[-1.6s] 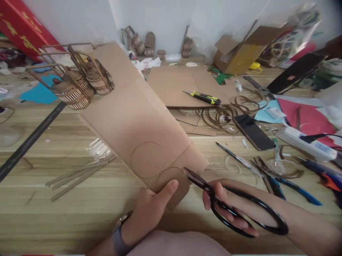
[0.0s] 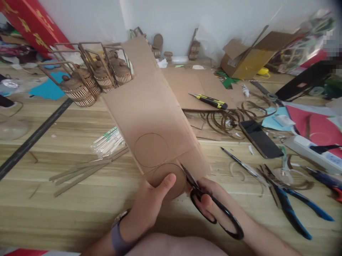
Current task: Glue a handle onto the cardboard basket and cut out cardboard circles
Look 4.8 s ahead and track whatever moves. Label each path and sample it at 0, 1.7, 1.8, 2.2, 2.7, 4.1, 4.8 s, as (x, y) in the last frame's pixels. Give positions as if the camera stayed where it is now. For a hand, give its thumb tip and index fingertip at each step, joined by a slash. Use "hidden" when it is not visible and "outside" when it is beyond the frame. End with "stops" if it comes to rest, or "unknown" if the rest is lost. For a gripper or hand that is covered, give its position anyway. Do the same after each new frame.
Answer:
black scissors: (198, 190) (210, 192) (210, 191) (210, 189) (206, 185) (200, 185) (198, 185)
cardboard sheet with traced circles: (151, 115) (156, 121) (157, 120) (172, 124) (170, 122) (168, 144) (163, 144)
round cardboard piece: (168, 181) (169, 180) (169, 182) (174, 191) (175, 191) (173, 194) (171, 195)
left hand: (175, 173)/(171, 164) (174, 170)/(175, 166) (175, 172)/(174, 166) (182, 183)/(186, 180) (185, 184)/(186, 178) (185, 187)/(184, 180) (181, 186)/(185, 185)
right hand: (203, 196)/(191, 202) (215, 197)/(201, 208) unknown

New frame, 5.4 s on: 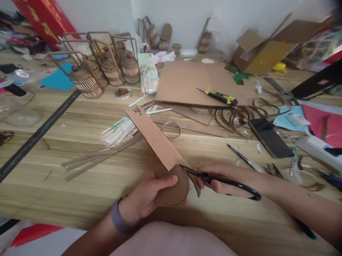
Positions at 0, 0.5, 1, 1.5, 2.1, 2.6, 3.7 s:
black scissors: (203, 176) (205, 174) (203, 172) (203, 175) (197, 183) (196, 181) (235, 199)
cardboard sheet with traced circles: (157, 139) (156, 140) (148, 144) (153, 144) (150, 149) (154, 147) (165, 133)
round cardboard piece: (172, 186) (174, 190) (177, 194) (178, 190) (172, 197) (148, 193) (129, 182)
left hand: (182, 178)/(182, 176) (184, 179)/(184, 176) (183, 177)/(186, 185) (187, 181)/(188, 186) (179, 185)/(179, 187) (157, 189)/(157, 178) (156, 137)/(154, 145)
right hand: (208, 185)/(206, 191) (199, 194)/(203, 187) (199, 194)/(206, 183) (192, 185)/(203, 188) (185, 190)/(200, 195) (187, 188)/(200, 187) (220, 209)/(226, 203)

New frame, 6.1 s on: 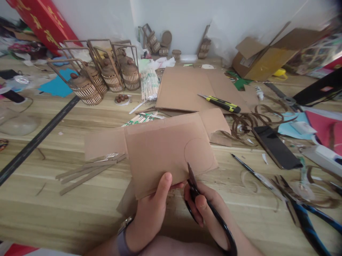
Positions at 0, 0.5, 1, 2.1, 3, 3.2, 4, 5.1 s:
black scissors: (194, 191) (193, 193) (191, 199) stops
right hand: (200, 198)/(188, 205) (196, 202)/(186, 209) (199, 209)/(181, 208) (193, 207)/(183, 214) (195, 203)/(180, 207) (192, 204)/(183, 212) (193, 206)/(182, 211) (192, 208)/(185, 215)

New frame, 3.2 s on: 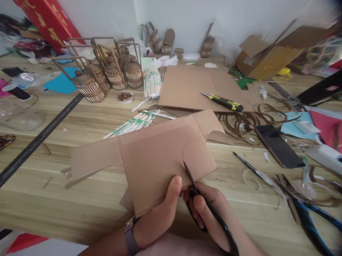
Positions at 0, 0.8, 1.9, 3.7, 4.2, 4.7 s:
left hand: (177, 175)/(170, 176) (179, 174)/(167, 173) (180, 180)/(169, 176) (174, 184)/(169, 179) (176, 179)/(176, 184) (179, 179)/(176, 181)
right hand: (195, 197)/(185, 206) (195, 199)/(184, 205) (194, 201)/(186, 209) (188, 206)/(185, 212) (194, 206)/(178, 206) (194, 199)/(179, 192)

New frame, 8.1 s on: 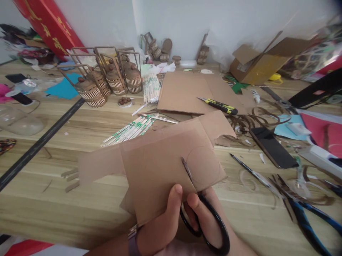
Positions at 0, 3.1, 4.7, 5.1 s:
black scissors: (197, 193) (205, 182) (197, 174) (194, 173)
cardboard sheet with traced circles: (165, 165) (159, 147) hidden (153, 142)
left hand: (176, 187)/(173, 189) (184, 168)/(188, 183) unknown
right hand: (187, 195)/(187, 211) (221, 196)/(190, 185) (198, 178)/(191, 192) (200, 177)/(188, 189)

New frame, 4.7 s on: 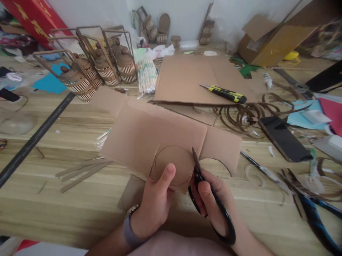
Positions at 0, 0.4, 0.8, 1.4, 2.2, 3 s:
black scissors: (199, 176) (195, 175) (198, 176) (199, 178) (198, 181) (197, 195)
right hand: (200, 183)/(192, 194) (202, 183)/(188, 191) (206, 187)/(200, 200) (202, 186)/(192, 194) (209, 198)/(196, 200) (208, 214)/(190, 208)

